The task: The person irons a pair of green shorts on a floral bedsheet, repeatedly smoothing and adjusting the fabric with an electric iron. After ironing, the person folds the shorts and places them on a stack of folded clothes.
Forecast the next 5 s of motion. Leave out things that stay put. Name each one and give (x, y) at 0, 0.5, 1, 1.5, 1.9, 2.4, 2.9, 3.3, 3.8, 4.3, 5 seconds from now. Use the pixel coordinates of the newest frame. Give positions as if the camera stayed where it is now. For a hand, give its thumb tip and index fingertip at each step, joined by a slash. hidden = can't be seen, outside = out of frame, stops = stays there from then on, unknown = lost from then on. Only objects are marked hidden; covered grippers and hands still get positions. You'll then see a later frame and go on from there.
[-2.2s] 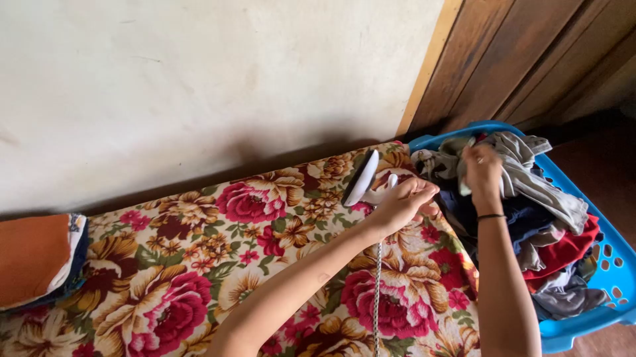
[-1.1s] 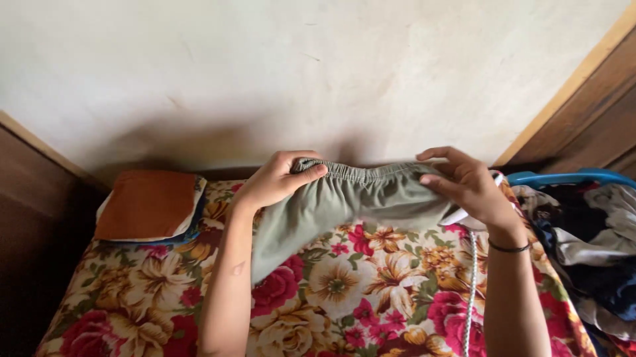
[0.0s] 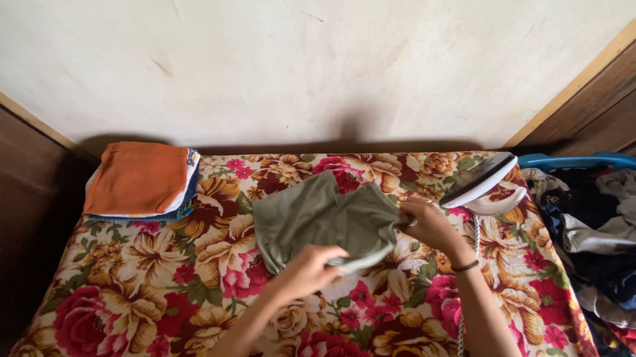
green shorts: (330, 223) (333, 168) (344, 208) (344, 212) (349, 212) (374, 153) (343, 213) (344, 215) (342, 218) (336, 212) (335, 215)
white electric iron: (483, 185) (483, 185) (483, 185) (483, 185) (483, 185) (483, 185) (483, 185) (483, 185) (463, 185) (393, 269) (338, 264)
left hand: (343, 269)/(350, 264) (285, 133)/(293, 124) (287, 245)/(301, 240) (300, 242)/(288, 242) (301, 250)/(307, 254) (308, 125)/(299, 138) (298, 254)/(289, 250) (303, 247)/(286, 239) (301, 234)/(288, 249) (300, 236)/(286, 241) (299, 238)/(288, 235)
right hand: (393, 224)/(404, 227) (429, 152)/(423, 139) (416, 266)/(406, 269) (408, 261)/(419, 268) (431, 278)/(422, 286) (468, 156)/(469, 164) (411, 276)/(419, 279) (471, 252)/(465, 250) (472, 194)/(482, 199) (402, 277)/(385, 257) (331, 271)/(317, 253)

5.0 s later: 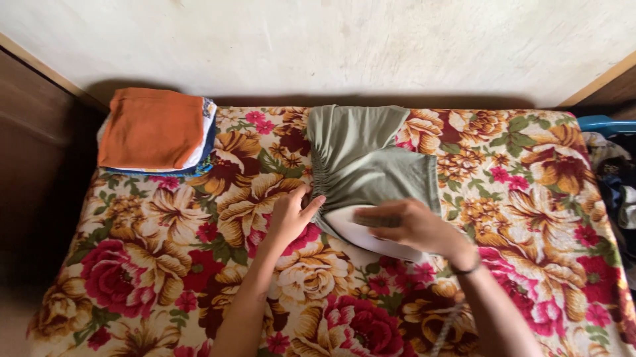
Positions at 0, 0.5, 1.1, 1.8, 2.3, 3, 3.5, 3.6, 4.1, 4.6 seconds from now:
white electric iron: (376, 233) (414, 236) (437, 231) (437, 228) (398, 224) (456, 216) (391, 213) (409, 223) (440, 237) (456, 226)
left hand: (326, 200)/(313, 196) (324, 198)/(311, 196) (321, 198)/(311, 192) (327, 197)/(313, 194) (333, 188)/(314, 189) (327, 183)/(308, 186) (327, 184)/(309, 189) (328, 185)/(308, 190) (373, 162)/(371, 160) (414, 152)/(412, 152)
right hand: (365, 239)/(349, 218) (410, 237)/(394, 216) (438, 235)/(412, 214) (424, 233)/(404, 208) (382, 220)/(367, 203) (450, 218)/(433, 199) (375, 210)/(364, 190) (396, 219)/(379, 198) (433, 237)/(409, 205) (447, 226)/(425, 198)

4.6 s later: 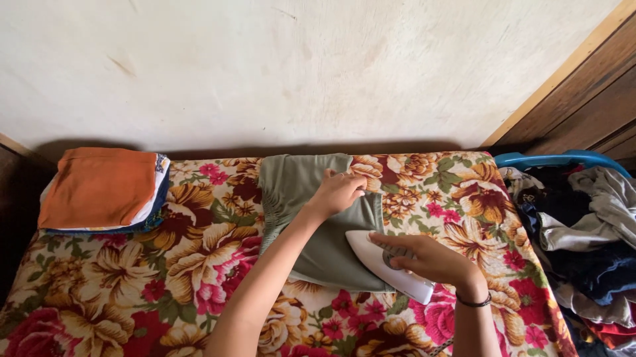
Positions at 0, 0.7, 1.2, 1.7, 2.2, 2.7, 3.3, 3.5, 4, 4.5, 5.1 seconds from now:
white electric iron: (391, 264) (378, 245) (356, 223) (358, 261) (376, 229) (320, 230) (390, 217) (359, 216) (355, 226) (353, 243) (382, 275)
left hand: (361, 194)/(360, 193) (331, 201)/(339, 196) (313, 205)/(303, 182) (290, 216)/(264, 213) (276, 203)/(264, 197) (277, 206)/(264, 199) (277, 210)/(260, 202) (276, 212)/(260, 205) (278, 224)/(260, 222) (278, 246)/(265, 232) (275, 247)/(268, 237)
right hand: (390, 263)/(368, 238) (364, 228)/(362, 205) (346, 204)/(348, 184) (349, 251)/(346, 224) (363, 222)/(363, 202) (306, 232)/(297, 215) (383, 208)/(381, 189) (345, 211)/(341, 193) (342, 222)/(333, 205) (337, 245)/(328, 226) (377, 278)/(366, 262)

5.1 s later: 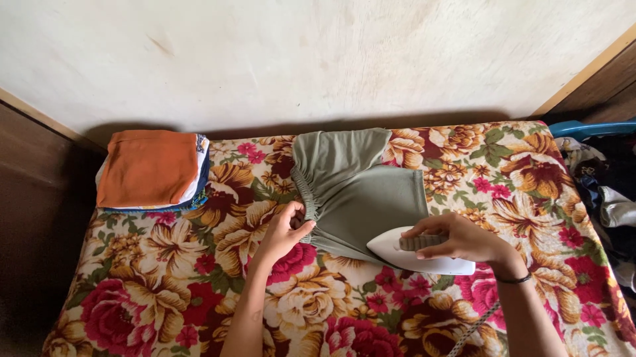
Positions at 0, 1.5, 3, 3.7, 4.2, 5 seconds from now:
green shorts: (356, 193) (353, 196) (356, 200) (353, 233) (344, 265) (338, 261)
white electric iron: (421, 251) (426, 204) (512, 183) stops
left hand: (311, 223)/(303, 213) (315, 218)/(303, 207) (314, 222)/(310, 189) (296, 254)/(289, 200) (276, 245)/(281, 230) (325, 157)/(319, 155)
right hand: (417, 254)/(404, 238) (424, 180)/(427, 173) (412, 213)/(428, 209) (442, 264)/(425, 259) (401, 231)/(400, 219) (373, 220)/(375, 208)

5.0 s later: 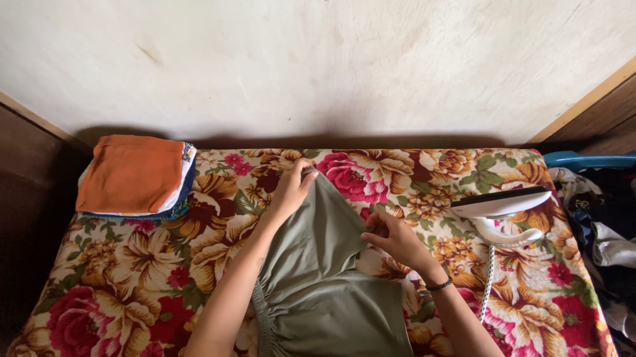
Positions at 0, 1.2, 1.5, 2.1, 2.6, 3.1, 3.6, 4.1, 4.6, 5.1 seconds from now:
green shorts: (323, 281) (336, 261) (337, 259) (332, 261) (329, 263) (330, 262) (330, 266) (332, 267) (332, 269) (333, 263)
white electric iron: (503, 212) (503, 212) (503, 203) (366, 234) (328, 193) (328, 216) (307, 229) (337, 208) (295, 240) (326, 212)
left hand: (317, 172)/(312, 169) (291, 196)/(278, 205) (276, 202)/(274, 208) (279, 212)/(273, 211) (272, 207)/(271, 206) (268, 207)/(273, 210) (270, 208)/(273, 208) (277, 265)/(262, 224) (265, 253)/(255, 240) (261, 248)/(257, 243)
right hand: (362, 240)/(365, 227) (494, 269)/(496, 277) (500, 225)/(510, 228) (355, 222)/(347, 199) (313, 179)/(312, 160) (318, 201)/(309, 184) (293, 215)/(285, 199) (319, 192)/(320, 170) (277, 229)/(272, 208) (311, 204)/(305, 182)

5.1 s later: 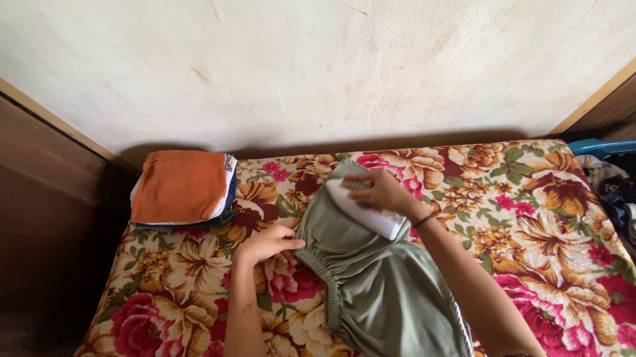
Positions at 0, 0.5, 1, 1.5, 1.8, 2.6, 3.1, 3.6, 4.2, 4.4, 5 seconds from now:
white electric iron: (366, 206) (349, 222) (356, 228) (412, 195) (400, 218) (381, 213) (352, 232) (357, 186) (382, 199) (367, 179) (457, 193)
right hand: (350, 200)/(342, 180) (336, 218)/(325, 199) (340, 231)/(328, 210) (392, 190)/(384, 179) (388, 210)/(382, 208) (359, 211)/(355, 197) (331, 223)/(327, 211) (341, 168)/(341, 157) (366, 181)/(366, 169) (349, 155)/(350, 147) (447, 178)/(452, 168)

